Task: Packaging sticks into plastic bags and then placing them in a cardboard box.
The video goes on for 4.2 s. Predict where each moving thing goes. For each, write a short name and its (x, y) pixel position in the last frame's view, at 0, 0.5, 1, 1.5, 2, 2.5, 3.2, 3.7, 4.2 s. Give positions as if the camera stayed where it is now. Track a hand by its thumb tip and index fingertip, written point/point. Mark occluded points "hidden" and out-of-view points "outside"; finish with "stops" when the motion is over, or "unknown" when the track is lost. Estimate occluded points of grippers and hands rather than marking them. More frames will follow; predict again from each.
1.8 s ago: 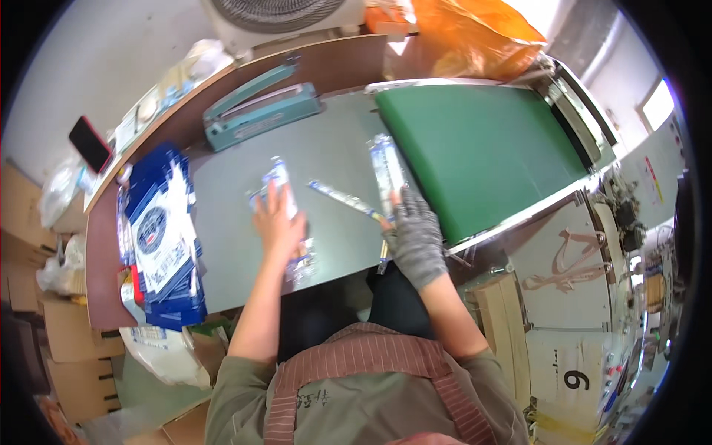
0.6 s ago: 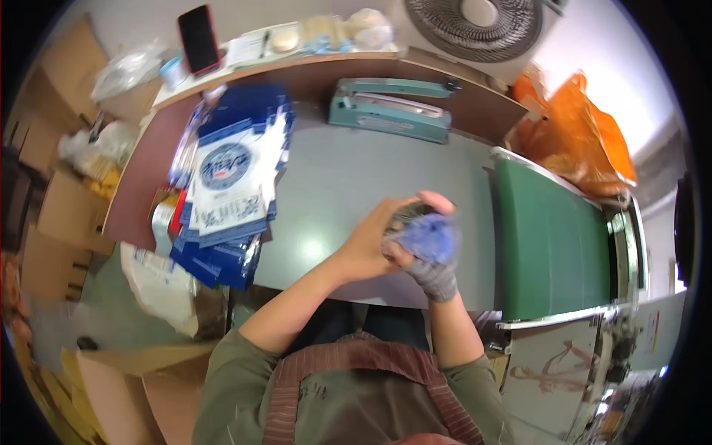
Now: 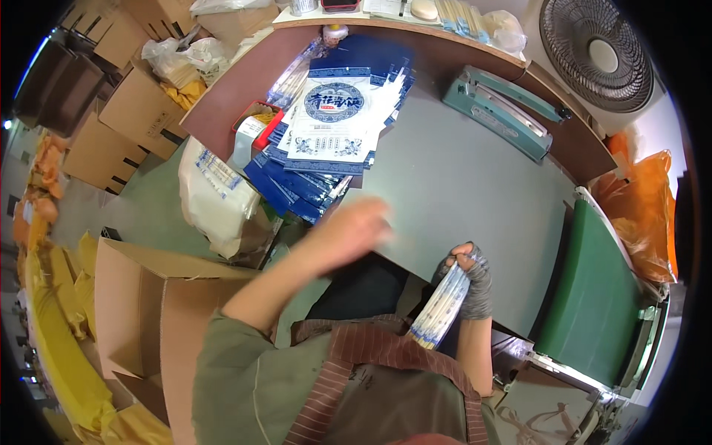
bundle of wrapped chopsticks: (443, 303) (445, 312) (447, 322) (460, 343) (459, 354) (433, 309) (425, 312) (420, 337) (421, 329)
blue and white plastic bag: (332, 118) (329, 112) (356, 127) (437, 197) (436, 196) (458, 208) (467, 212) (466, 248) (500, 252)
left hand: (388, 239)/(384, 217) (323, 152)/(312, 151) (396, 179)/(382, 169) (449, 251)/(440, 244) (437, 255)/(445, 243) (428, 252)/(441, 246) (440, 265)/(452, 260) (441, 297)/(421, 252) (447, 290)/(441, 272)

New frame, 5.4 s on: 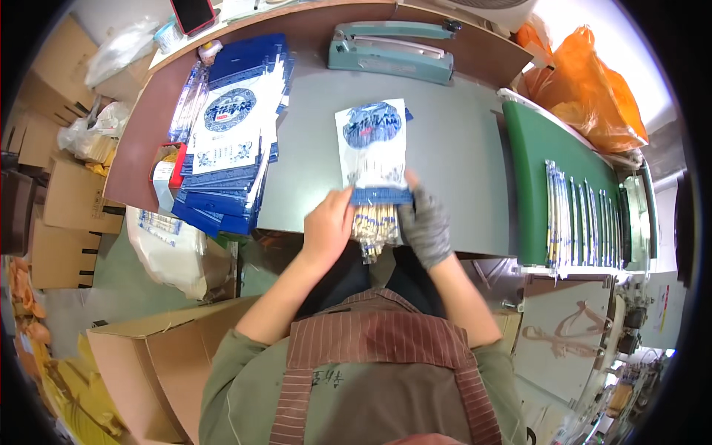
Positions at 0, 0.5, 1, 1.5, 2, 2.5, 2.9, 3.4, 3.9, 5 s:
blue and white plastic bag: (374, 150) (389, 90) (357, 139) (320, 140) (321, 151) stops
bundle of wrapped chopsticks: (570, 217) (570, 217) (570, 217) (570, 217) (543, 199) (489, 189) (464, 158) (501, 141) (358, 295) (323, 292)
blue and white plastic bag: (228, 122) (228, 122) (228, 122) (228, 122) (228, 122) (228, 122) (228, 122) (228, 122) (228, 122) (229, 143)
left hand: (348, 200)/(348, 186) (341, 27)/(348, 7) (295, 157)/(296, 152) (365, 214)/(371, 166) (456, 252)/(484, 220) (448, 177)/(421, 145) (464, 145)/(435, 122) (449, 206)/(448, 153) (396, 261)/(394, 252) (230, 203)/(229, 189)
right hand: (406, 200)/(407, 172) (456, 44)/(433, 34) (403, 179)/(386, 159) (595, 236)/(608, 242) (582, 237)/(592, 229) (484, 187)/(508, 181) (442, 135)/(444, 131) (443, 165)/(472, 115) (410, 209)/(401, 214) (391, 208)/(392, 213)

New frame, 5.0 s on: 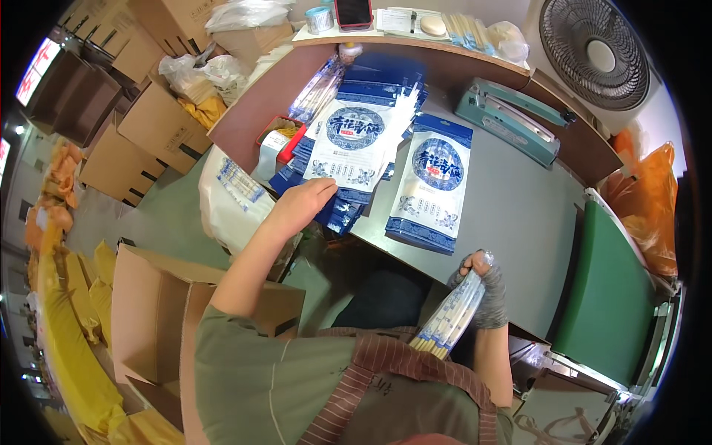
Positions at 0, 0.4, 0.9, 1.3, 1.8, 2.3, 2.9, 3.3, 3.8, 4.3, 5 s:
bundle of wrapped chopsticks: (452, 311) (452, 318) (458, 320) (446, 313) (450, 309) (422, 315) hidden hidden hidden hidden hidden
blue and white plastic bag: (350, 142) (344, 133) (473, 215) (455, 208) (493, 240) (471, 261) (525, 220) (528, 208) (472, 163) (456, 178) (461, 209)
single wrapped chopstick pair: hidden hidden hidden hidden hidden hidden hidden (637, 364) (637, 364) (627, 345) (624, 343)
left hand: (330, 197)/(334, 183) (331, 163)/(330, 160) (466, 275)/(481, 267) (469, 261)/(477, 252) (439, 307)/(452, 285) (413, 303)/(419, 297) (536, 145)/(550, 145) (533, 156)/(550, 139) (417, 189)/(440, 188) (399, 226)/(408, 207) (400, 263)/(421, 247)
right hand: (477, 261)/(474, 266) (481, 270)/(478, 272) (489, 283)/(481, 274) (466, 269)/(465, 264) (454, 338)/(458, 317) (462, 308)/(489, 289) (580, 189)/(576, 188) (572, 178)/(570, 176) (634, 278)/(638, 264) (624, 350)/(625, 351) (615, 343)/(617, 342)

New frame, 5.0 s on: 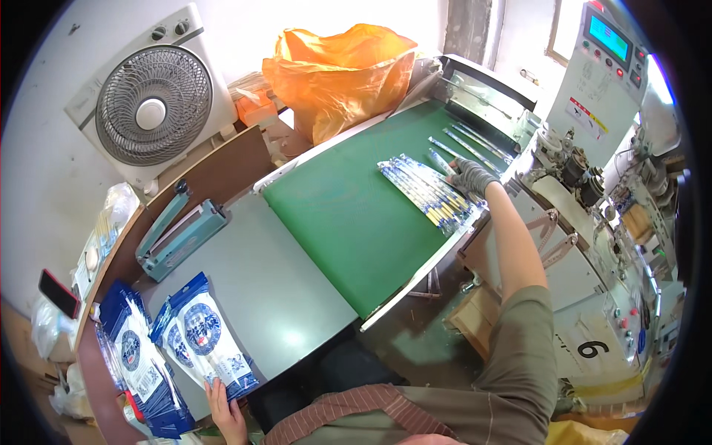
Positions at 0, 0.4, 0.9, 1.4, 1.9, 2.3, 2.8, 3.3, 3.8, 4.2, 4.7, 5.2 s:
blue and white plastic bag: (180, 345) (180, 345) (180, 345) (173, 324) (229, 407) hidden outside hidden hidden hidden hidden hidden
blue and white plastic bag: (211, 337) (211, 337) (213, 340) (170, 311) (218, 396) hidden outside hidden hidden hidden hidden hidden
bundle of wrapped chopsticks: (425, 194) (425, 194) (425, 194) (425, 194) (425, 194) (425, 194) (425, 194) (425, 194) (425, 194) (425, 194) (313, 283) (213, 331)
single wrapped chopstick pair: hidden hidden hidden hidden hidden hidden hidden hidden (111, 358) (104, 348) (280, 271) hidden
left hand: (232, 404)/(223, 387) (226, 405)/(221, 387) (223, 400)/(221, 386) (143, 319)/(135, 318) outside/(147, 444) unknown
right hand: (450, 177)/(453, 171) (450, 188)/(456, 183) (431, 187)/(437, 187) (476, 256)/(479, 242) (217, 416)/(189, 380) unknown

